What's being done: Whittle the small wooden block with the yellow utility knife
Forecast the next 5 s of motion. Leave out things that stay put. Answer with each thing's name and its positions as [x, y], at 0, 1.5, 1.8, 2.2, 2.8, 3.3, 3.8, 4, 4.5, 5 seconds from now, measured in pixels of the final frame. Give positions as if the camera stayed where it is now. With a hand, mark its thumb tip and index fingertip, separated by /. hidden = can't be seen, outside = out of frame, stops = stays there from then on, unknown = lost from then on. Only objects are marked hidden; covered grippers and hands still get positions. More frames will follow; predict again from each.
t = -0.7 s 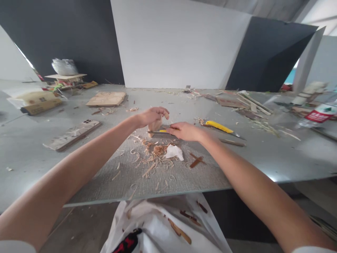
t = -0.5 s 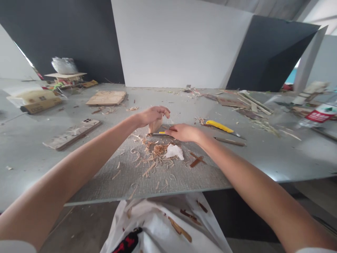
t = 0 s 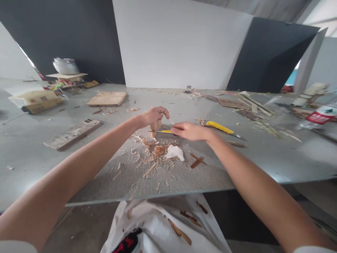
small wooden block: [155, 126] [158, 116] [169, 120] [174, 112] [172, 115] [172, 114] [169, 118] [159, 119] [164, 120] [165, 120]
yellow and black utility knife: [168, 131] [188, 112] [188, 105] [196, 101] [193, 104] [195, 103] [189, 107] [184, 113] [170, 127] [170, 132]
left hand: [161, 119]/[169, 120] [158, 114]/[164, 105] [170, 115]/[175, 106] [164, 117]/[172, 107] [159, 118]/[166, 114] [159, 120]/[169, 110] [162, 107]/[167, 108] [159, 109]/[162, 109] [164, 112]/[167, 112] [166, 112]/[170, 111]
right hand: [170, 132]/[174, 136] [190, 112]/[188, 122] [178, 117]/[184, 114] [184, 112]/[191, 111] [183, 114]/[188, 113] [183, 113]/[189, 113] [179, 115]/[185, 115] [185, 110]/[183, 123] [173, 122]/[177, 136] [165, 125]/[172, 138]

